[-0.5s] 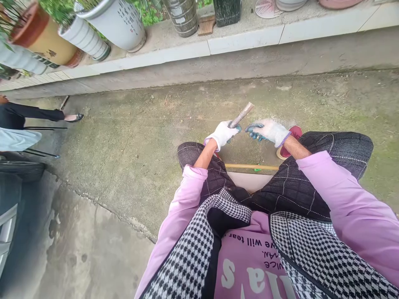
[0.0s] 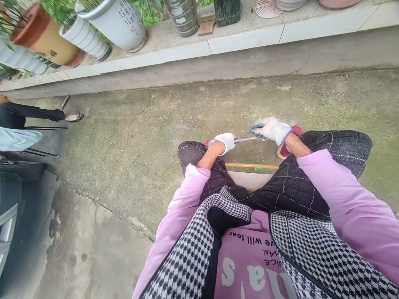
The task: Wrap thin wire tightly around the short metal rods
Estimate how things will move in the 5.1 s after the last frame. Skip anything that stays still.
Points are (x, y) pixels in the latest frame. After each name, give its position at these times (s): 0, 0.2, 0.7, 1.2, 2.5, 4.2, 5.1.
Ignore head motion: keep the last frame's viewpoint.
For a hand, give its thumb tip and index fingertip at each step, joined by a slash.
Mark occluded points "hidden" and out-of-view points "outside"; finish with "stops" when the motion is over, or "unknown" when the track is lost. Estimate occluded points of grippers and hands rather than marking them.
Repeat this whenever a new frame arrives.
thick wire-wrapped rod: (242, 140) (237, 126) (249, 141) (239, 120) (247, 147) (238, 119) (233, 119)
thin short rod with wire: hidden hidden hidden hidden (256, 144) (223, 102) (223, 102)
left hand: (233, 146)/(234, 147) (232, 133)/(233, 135) (243, 152)/(242, 153) (237, 131)/(238, 132) (237, 154)/(238, 153) (234, 123)/(234, 123) (227, 121)/(229, 123)
right hand: (253, 131)/(249, 133) (250, 131)/(246, 133) (254, 132)/(249, 134) (249, 130)/(246, 134) (255, 130)/(253, 133) (255, 98)/(252, 104) (247, 109)/(248, 111)

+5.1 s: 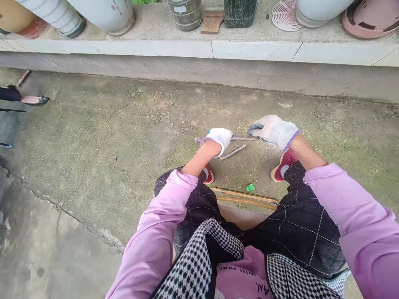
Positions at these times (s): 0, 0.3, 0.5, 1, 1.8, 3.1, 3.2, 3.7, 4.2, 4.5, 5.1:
thick wire-wrapped rod: (232, 139) (230, 108) (234, 106) (226, 103) (254, 89) (249, 149) (254, 123) (265, 138) (257, 100) (263, 128) (254, 101)
thin short rod with wire: (233, 153) (233, 153) (233, 153) (233, 153) (233, 153) (218, 146) (219, 145) (219, 146) (217, 153) stops
left hand: (225, 140)/(227, 142) (237, 122)/(236, 119) (248, 114)/(246, 110) (237, 96)/(237, 92) (243, 123)/(243, 123) (235, 121)/(235, 123) (238, 121)/(238, 123) (236, 132)/(236, 134) (240, 131)/(241, 133) (239, 137)/(238, 140) (240, 131)/(243, 134)
right hand: (250, 133)/(250, 135) (245, 128)/(243, 131) (247, 127)/(245, 129) (232, 126)/(240, 130) (245, 110)/(253, 111) (264, 159)/(263, 153) (265, 144)/(261, 138) (275, 143)/(275, 143) (263, 128)/(257, 122) (270, 136)/(270, 135) (261, 128)/(260, 120)

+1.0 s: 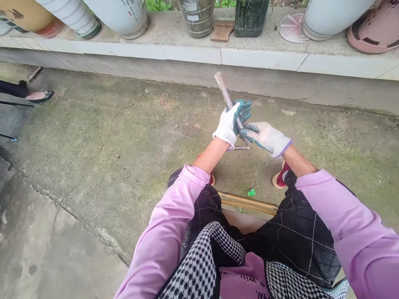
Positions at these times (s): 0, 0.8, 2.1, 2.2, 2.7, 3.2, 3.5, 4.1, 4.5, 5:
thick wire-wrapped rod: (232, 108) (260, 95) (253, 154) (259, 129) (268, 143) (262, 106) (267, 134) (259, 107) (261, 147) (257, 116)
thin short rod with wire: (238, 148) (238, 148) (226, 148) (227, 147) (227, 149) (225, 155) (224, 156) (227, 157) stops
left hand: (243, 101)/(243, 97) (248, 128)/(247, 128) (240, 125)/(240, 127) (242, 126)/(243, 127) (241, 136)/(240, 138) (245, 135)/(245, 137) (243, 141)/(242, 144) (244, 136)/(247, 138) (241, 139)/(240, 142) (242, 138)/(246, 141)
right hand: (237, 130)/(244, 134) (250, 115)/(258, 117) (267, 164)/(267, 158) (270, 150)/(266, 143) (278, 149)/(278, 148) (267, 134)/(261, 127) (273, 141)/(273, 140) (265, 133)/(264, 125) (273, 151)/(272, 150) (260, 136)/(261, 130)

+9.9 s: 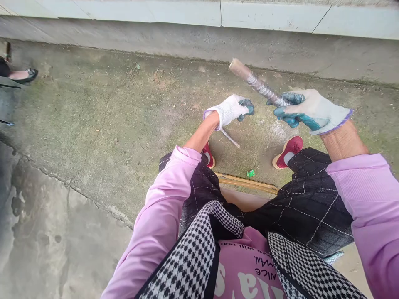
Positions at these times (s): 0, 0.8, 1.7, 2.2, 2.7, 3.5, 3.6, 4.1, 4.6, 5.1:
thick wire-wrapped rod: (263, 89) (259, 122) (263, 119) (265, 118) (261, 114) (256, 127) (255, 128) (264, 109) (260, 116) (263, 116)
thin short rod with wire: (229, 138) hidden (232, 135) (235, 132) (235, 132) (235, 132) (235, 132) (232, 126) (236, 135) (234, 132)
right hand: (270, 118)/(272, 110) (269, 138)/(267, 129) unknown

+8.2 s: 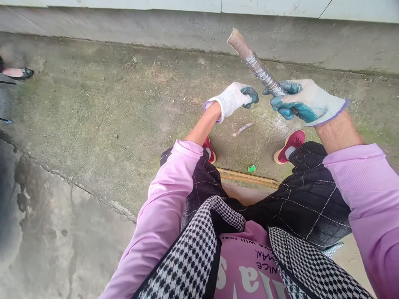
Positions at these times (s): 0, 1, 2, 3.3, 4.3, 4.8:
thick wire-wrapped rod: (262, 73) (263, 88) (260, 101) (265, 105) (272, 84) (269, 99)
thin short rod with wire: (243, 129) (250, 132) (242, 136) (232, 138) (226, 136) (223, 135)
left hand: (253, 103)/(259, 103) (252, 105)/(251, 108) stops
right hand: (265, 107)/(268, 97) (275, 109)/(274, 99) (275, 122)/(274, 114) (274, 123)/(275, 113) (277, 113)/(276, 107) (280, 110)/(284, 107)

